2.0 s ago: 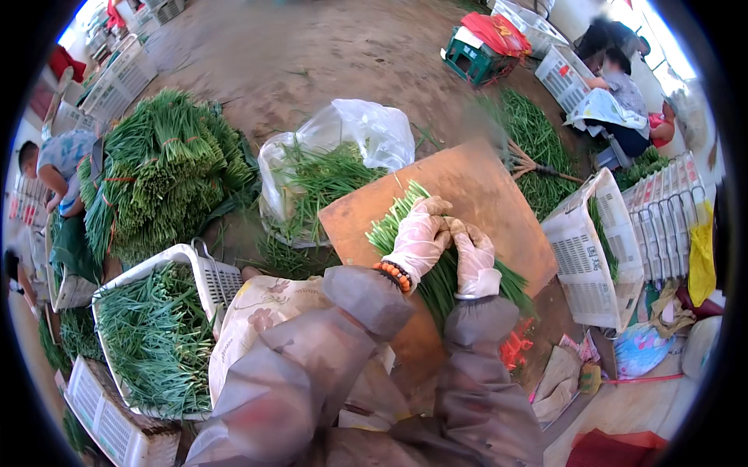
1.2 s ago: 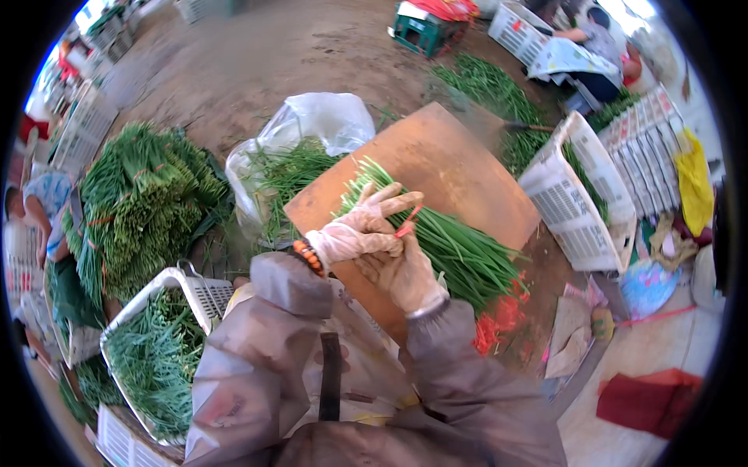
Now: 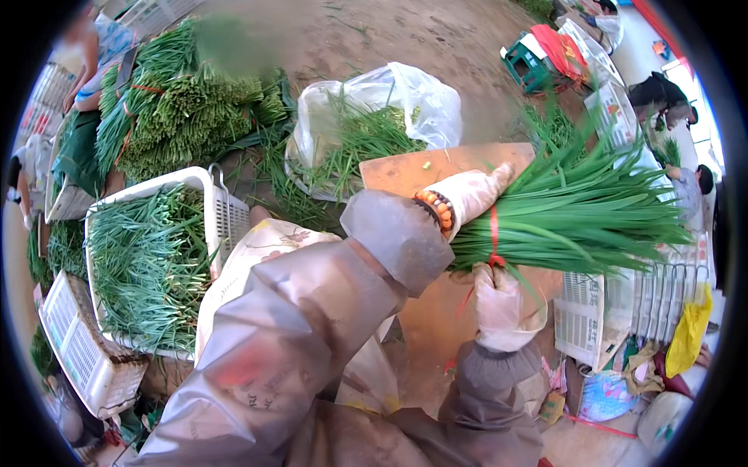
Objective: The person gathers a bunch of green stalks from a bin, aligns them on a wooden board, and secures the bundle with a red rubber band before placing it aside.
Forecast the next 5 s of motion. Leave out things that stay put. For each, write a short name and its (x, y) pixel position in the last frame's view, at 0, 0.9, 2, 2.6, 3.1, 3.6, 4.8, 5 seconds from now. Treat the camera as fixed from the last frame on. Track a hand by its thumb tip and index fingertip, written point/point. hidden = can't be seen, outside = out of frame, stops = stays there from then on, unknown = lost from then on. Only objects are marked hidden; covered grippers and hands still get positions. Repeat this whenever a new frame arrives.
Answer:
large bundle of green chives: (543, 222) (498, 238) (490, 233) (491, 245) (374, 227) (111, 354) (125, 399) (128, 397)
red tie band: (494, 237) (467, 234) (467, 251) (463, 242) (367, 266) (154, 373) (164, 400) (160, 404)
left hand: (500, 175)/(484, 185) (431, 256)/(477, 200) (452, 227)/(459, 189) (456, 257)/(462, 197) (330, 250)/(343, 234) (125, 367)/(149, 328) (145, 400)/(147, 380) (149, 395)/(156, 378)
right hand: (476, 266)/(461, 266) (484, 249)/(469, 259) (466, 275)/(460, 285) (453, 269)/(448, 264) (358, 303)/(381, 260) (143, 354)/(152, 339) (124, 393)/(123, 383) (141, 408)/(144, 397)

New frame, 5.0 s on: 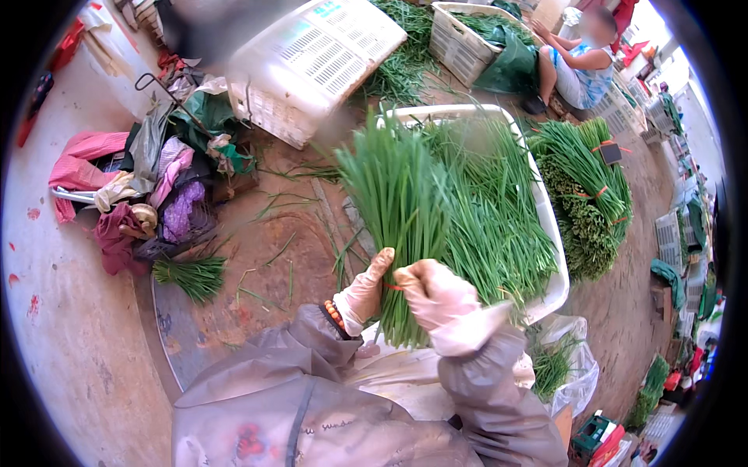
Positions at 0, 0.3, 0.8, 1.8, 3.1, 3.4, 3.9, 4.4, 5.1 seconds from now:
large bundle of green chives: (401, 231) (391, 221) (384, 212) (398, 236) (389, 231) (368, 229) (361, 222) (418, 238) (377, 249)
red tie band: (396, 287) hidden hidden (412, 270) (423, 264) (381, 265) (372, 257) (397, 277) (377, 305)
left hand: (385, 251)/(405, 259) (384, 243)/(401, 257) (384, 242)/(410, 242) (369, 244)/(414, 245) (372, 260)/(398, 262) (353, 236)/(387, 238) (351, 231)/(373, 231) (334, 231)/(347, 222) (360, 265)/(389, 269)
right hand: (407, 272)/(417, 273) (400, 256)/(413, 259) (398, 240)/(413, 241) (362, 361)/(363, 347) (391, 310)/(390, 314) (438, 322)/(441, 312) (408, 337)/(408, 334) (421, 298)/(416, 269) (417, 268)/(415, 276)

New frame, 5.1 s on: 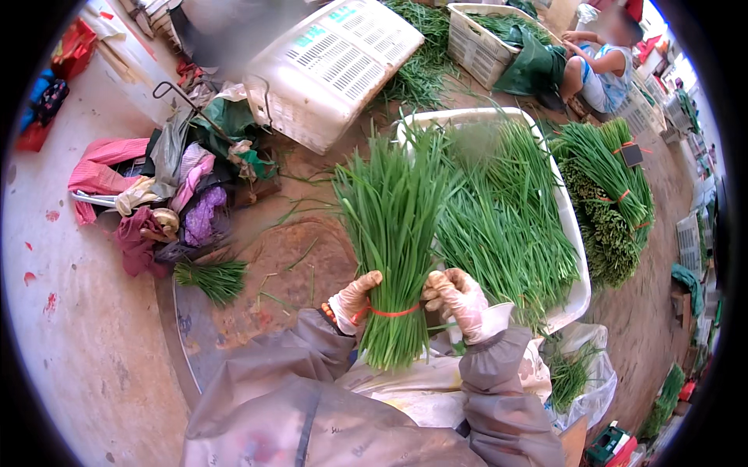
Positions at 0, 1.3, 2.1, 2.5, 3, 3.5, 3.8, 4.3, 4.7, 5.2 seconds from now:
large bundle of green chives: (395, 257) (305, 286) (296, 299) (299, 299) (297, 299) (303, 299) (301, 300) (303, 296) (305, 293) (370, 288)
red tie band: (394, 313) (333, 315) (321, 322) (323, 323) (322, 323) (325, 323) (323, 324) (320, 321) (317, 318) hidden
left hand: (377, 273)/(407, 277) (324, 289)/(340, 295) (307, 301)/(316, 303) (308, 302)/(320, 306) (309, 303)/(321, 307) (311, 304)/(322, 308) (309, 304)/(321, 309) (309, 301)/(319, 304) (304, 296)/(315, 298) (329, 319)/(320, 278)
right hand: (435, 276)/(433, 284) (442, 326)/(441, 319) (439, 322)/(436, 320) (441, 322)/(438, 320) (444, 323)/(438, 322) (444, 323)/(437, 322) (441, 323)/(436, 322) (433, 324)/(430, 323) (424, 326)/(422, 321) (431, 324)/(423, 318)

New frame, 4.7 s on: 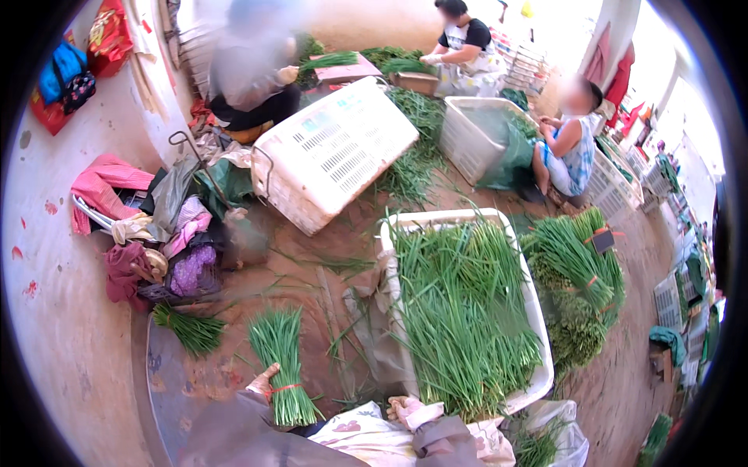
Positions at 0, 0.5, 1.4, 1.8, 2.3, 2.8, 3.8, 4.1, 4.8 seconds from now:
large bundle of green chives: (282, 365) (330, 363) (179, 345) (190, 349) stops
left hand: (277, 366)/(286, 369) (299, 390)/(294, 352) (181, 374)/(175, 347) (295, 414)/(302, 403) (298, 406)/(304, 392) (483, 439)/(492, 415) (513, 448)/(520, 436) (488, 400)/(497, 387) (487, 423)/(491, 415)
right hand: (388, 405)/(386, 400) (394, 404)/(387, 398) (421, 409)/(417, 408) (458, 413)/(452, 411) (489, 438)/(482, 433) outside outside unknown

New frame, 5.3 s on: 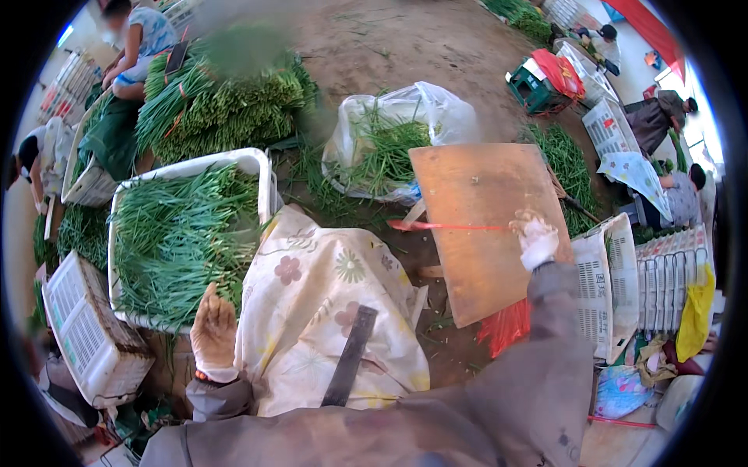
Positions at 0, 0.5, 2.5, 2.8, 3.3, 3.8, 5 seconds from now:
red tie band: (458, 226) (471, 235) (464, 239) stops
small bunch of green chives: hidden hidden hidden (201, 332) (187, 329) (210, 322) (200, 313)
left hand: (206, 301)/(216, 282) (232, 306)/(234, 291) (203, 338)/(213, 348) (213, 333)/(233, 316) (202, 344)/(220, 342) (226, 348)/(243, 352) (210, 323)/(228, 307)
right hand: (518, 230)/(517, 223) (500, 209)/(507, 174) (220, 260)/(229, 267) (237, 320)/(244, 315) (229, 343)/(239, 339) (169, 275)/(180, 285) (220, 296)/(230, 297)

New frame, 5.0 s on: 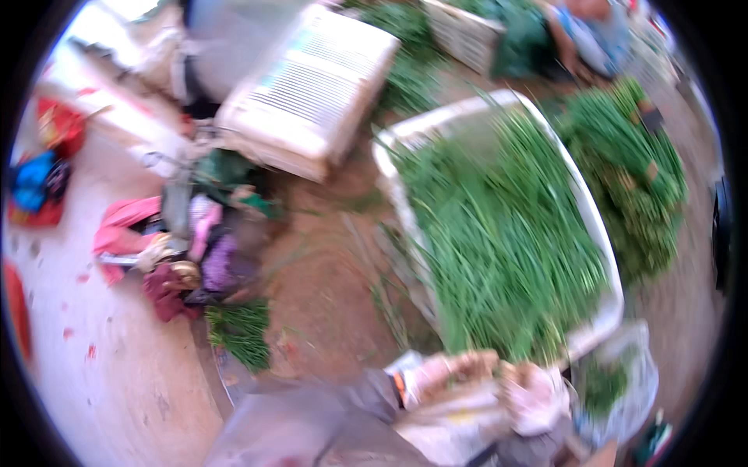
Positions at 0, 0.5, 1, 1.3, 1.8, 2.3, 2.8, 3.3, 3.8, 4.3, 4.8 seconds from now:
small bunch of green chives: (467, 327) (416, 297) (439, 306) (440, 312) (415, 294) (425, 313) (399, 297) (409, 303) (398, 307) (401, 306) (437, 328)
left hand: (472, 358)/(489, 361) (428, 332)/(445, 338) (458, 343)/(470, 339) (464, 349)/(471, 350) (445, 327)/(461, 329) (445, 355)/(457, 345) (418, 327)/(428, 337) (418, 331)/(425, 343) (419, 331)/(428, 344) (421, 333)/(437, 331) (457, 366)/(468, 358)
right hand: (508, 364)/(509, 371) (529, 341)/(531, 346) (500, 359)/(500, 368) (468, 369)/(465, 365) (599, 369)/(573, 352) (450, 378)/(446, 371) (604, 361)/(586, 340) (531, 328)/(535, 326) (486, 360)/(491, 363) (507, 348)/(511, 347) (472, 385)/(470, 388)

